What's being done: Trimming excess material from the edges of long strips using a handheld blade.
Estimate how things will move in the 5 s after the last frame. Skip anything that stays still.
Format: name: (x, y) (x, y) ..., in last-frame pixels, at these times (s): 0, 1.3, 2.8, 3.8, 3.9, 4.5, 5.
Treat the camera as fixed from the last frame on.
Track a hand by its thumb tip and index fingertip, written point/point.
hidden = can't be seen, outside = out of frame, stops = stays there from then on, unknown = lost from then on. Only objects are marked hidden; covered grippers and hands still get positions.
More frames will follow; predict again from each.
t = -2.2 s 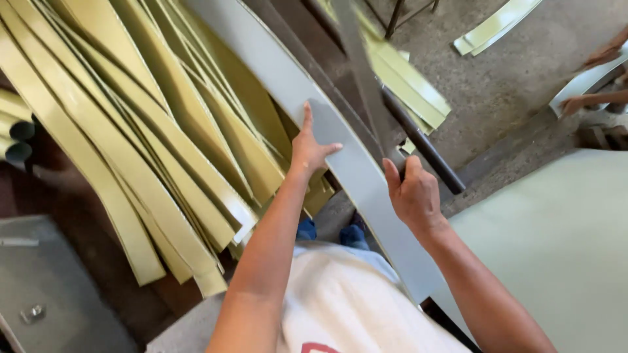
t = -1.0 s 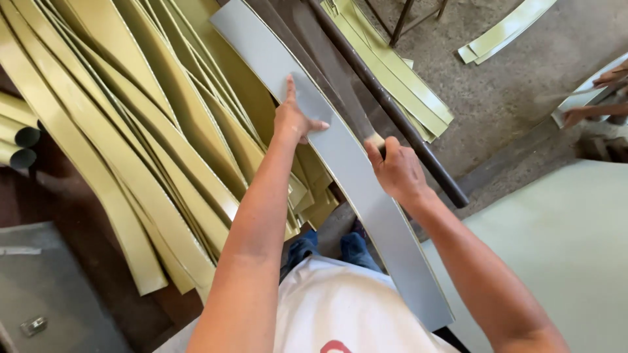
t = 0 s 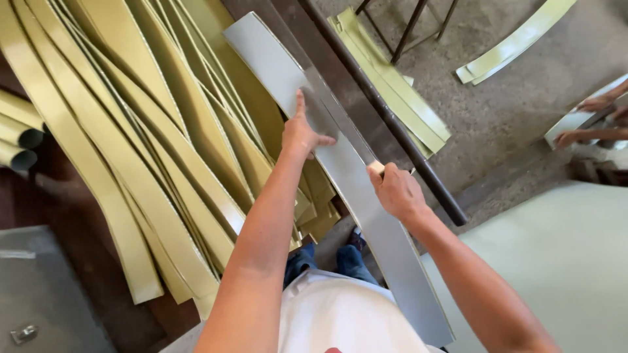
flat metal bar tool with black handle: (348, 132) (349, 57) (349, 92) (467, 83) (468, 79) (400, 86) (344, 124)
curved grey and yellow metal strip: (353, 176) (358, 173) (358, 174) (381, 131) (386, 117) (387, 104) (387, 104)
left hand: (334, 143)/(297, 87) (317, 107)/(271, 47) (318, 108)/(274, 48) (369, 157)/(343, 127) (367, 167)/(343, 144) (371, 160)/(347, 140) (136, 225)/(116, 236)
right hand: (372, 170)/(390, 181) (343, 96)/(363, 109) (357, 118)/(376, 126) (457, 135)/(473, 144) (457, 121)/(471, 129) (412, 135)/(421, 138) (377, 170)/(387, 163)

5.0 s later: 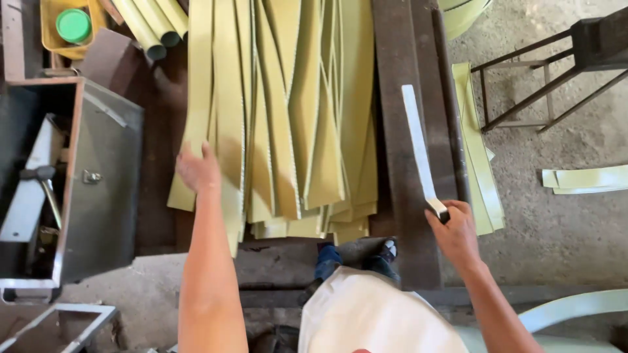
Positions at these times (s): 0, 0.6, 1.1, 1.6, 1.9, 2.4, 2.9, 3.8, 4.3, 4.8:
flat metal bar tool with black handle: (421, 157) (407, 172) (400, 175) (414, 184) (424, 191) (429, 195) (430, 205) (441, 208) (455, 202) (462, 222)
curved grey and yellow metal strip: (199, 69) (180, 63) (161, 63) (346, 169) (431, 137) (394, 100) (408, 102) (411, 82) (404, 73) (404, 73)
left hand: (207, 143)/(188, 143) (190, 181)/(157, 164) (174, 176)/(132, 161) (326, 274)/(285, 241) (363, 199)/(404, 193) (380, 175)/(373, 183) (406, 158)/(385, 134) (411, 119)/(409, 97) (403, 114)/(400, 94) (399, 114)/(395, 94)
right hand: (428, 213)/(441, 213) (411, 222)/(430, 225) (404, 228)/(421, 233) (423, 240)/(433, 239) (434, 249)/(444, 243) (439, 245)/(448, 252) (441, 249)/(449, 254) (454, 241)/(454, 255) (467, 237)/(451, 245) (464, 255)/(449, 263)

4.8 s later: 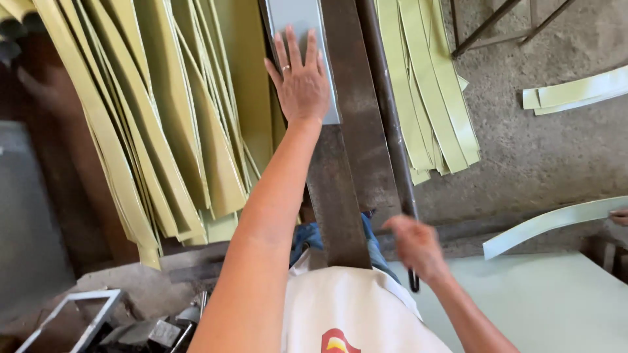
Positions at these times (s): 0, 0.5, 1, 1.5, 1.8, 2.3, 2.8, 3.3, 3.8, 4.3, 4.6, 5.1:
flat metal bar tool with black handle: (402, 186) (427, 161) (349, 170) (386, 159) (431, 155) (380, 152) (400, 133) (391, 136) (380, 131) (398, 151) (437, 129) (345, 148)
curved grey and yellow metal strip: (294, 15) (294, 19) (297, 14) (304, 18) (299, 21) (297, 20) (299, 28) (298, 26) (304, 23) (302, 40) (298, 35) (294, 34)
left hand: (319, 65)/(312, 38) (319, 63)/(310, 38) (319, 65)/(312, 39) (331, 73)/(326, 44) (327, 84)/(321, 57) (326, 88)/(322, 59) (319, 85)/(316, 69) (316, 70)/(310, 43) (321, 71)/(315, 42) (321, 59)/(313, 36) (318, 63)/(314, 35) (319, 65)/(315, 36)
right hand: (400, 225)/(389, 232) (412, 200)/(402, 218) (361, 200)/(364, 223) (390, 206)/(387, 204) (423, 184)/(409, 212) (385, 189)/(387, 218) (395, 188)/(398, 204) (399, 177)/(397, 190) (390, 172)/(382, 178) (393, 199)/(393, 220) (429, 171)/(415, 196) (349, 199)/(353, 220)

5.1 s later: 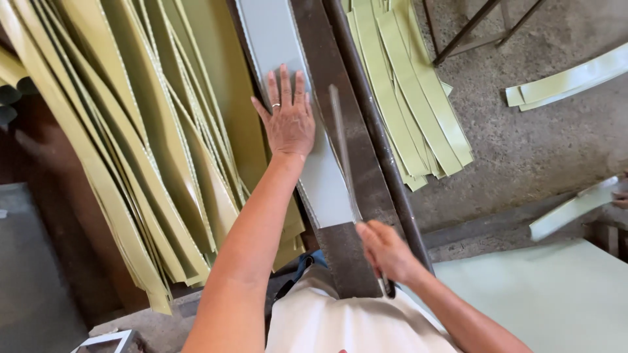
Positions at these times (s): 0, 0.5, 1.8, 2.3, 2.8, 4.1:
flat metal bar tool with black handle: (348, 176) (419, 138) (403, 140) (388, 135) (400, 177) (410, 140)
curved grey and yellow metal strip: (282, 74) (284, 82) (301, 117) (299, 116) (299, 127) (289, 127)
left hand: (310, 98)/(302, 72) (310, 102)/(302, 74) (305, 99)/(294, 70) (307, 93)/(297, 66) (300, 83)/(294, 52) (299, 100)/(294, 69)
right hand: (361, 226)/(368, 245) (415, 177)/(406, 206) (408, 171)/(403, 200) (366, 193)/(381, 204) (389, 228)/(401, 240) (395, 179)/(392, 205)

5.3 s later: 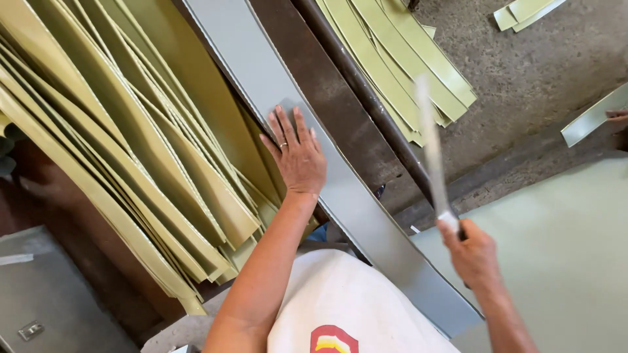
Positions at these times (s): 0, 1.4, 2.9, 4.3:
flat metal bar tool with black handle: (435, 167) (370, 188) (438, 145) (426, 92)
curved grey and yellow metal strip: (319, 162) (329, 167) (329, 169) (338, 173)
left hand: (312, 131)/(294, 107) (319, 129)/(300, 106) (309, 114)/(297, 88) (294, 79)/(281, 52)
right hand: (441, 224)/(452, 240) (390, 222)/(392, 240) (446, 176)/(416, 184) (413, 131)/(397, 149)

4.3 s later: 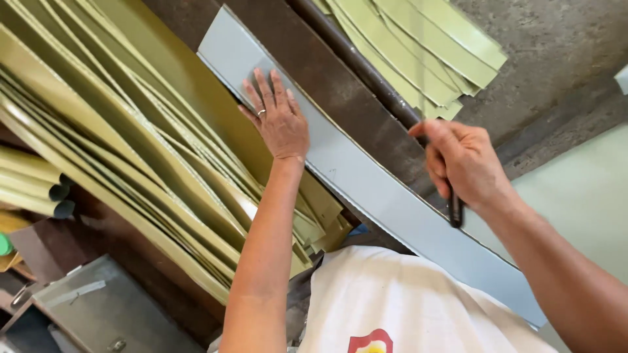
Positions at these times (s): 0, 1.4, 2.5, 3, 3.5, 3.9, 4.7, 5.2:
flat metal bar tool with black handle: (424, 93) (355, 54) (331, 31) (303, 89) (398, 98) (365, 86) (355, 163) (366, 152)
curved grey and yellow metal strip: (348, 181) (357, 180) (366, 178) (366, 181) (369, 178) (337, 161) (262, 110) (262, 103)
left hand: (288, 95)/(271, 72) (256, 71)/(237, 45) (260, 69)/(241, 43) (260, 68)/(242, 42) (256, 59)/(238, 32) (283, 97)/(252, 78) (313, 159)/(318, 167) (305, 142)/(306, 154)
right hand: (415, 137)/(402, 155) (351, 104)/(347, 124) (337, 72)/(335, 97) (331, 140)/(347, 150) (403, 175)/(436, 167) (375, 154)/(400, 147) (401, 218)/(403, 200) (412, 208)/(421, 207)

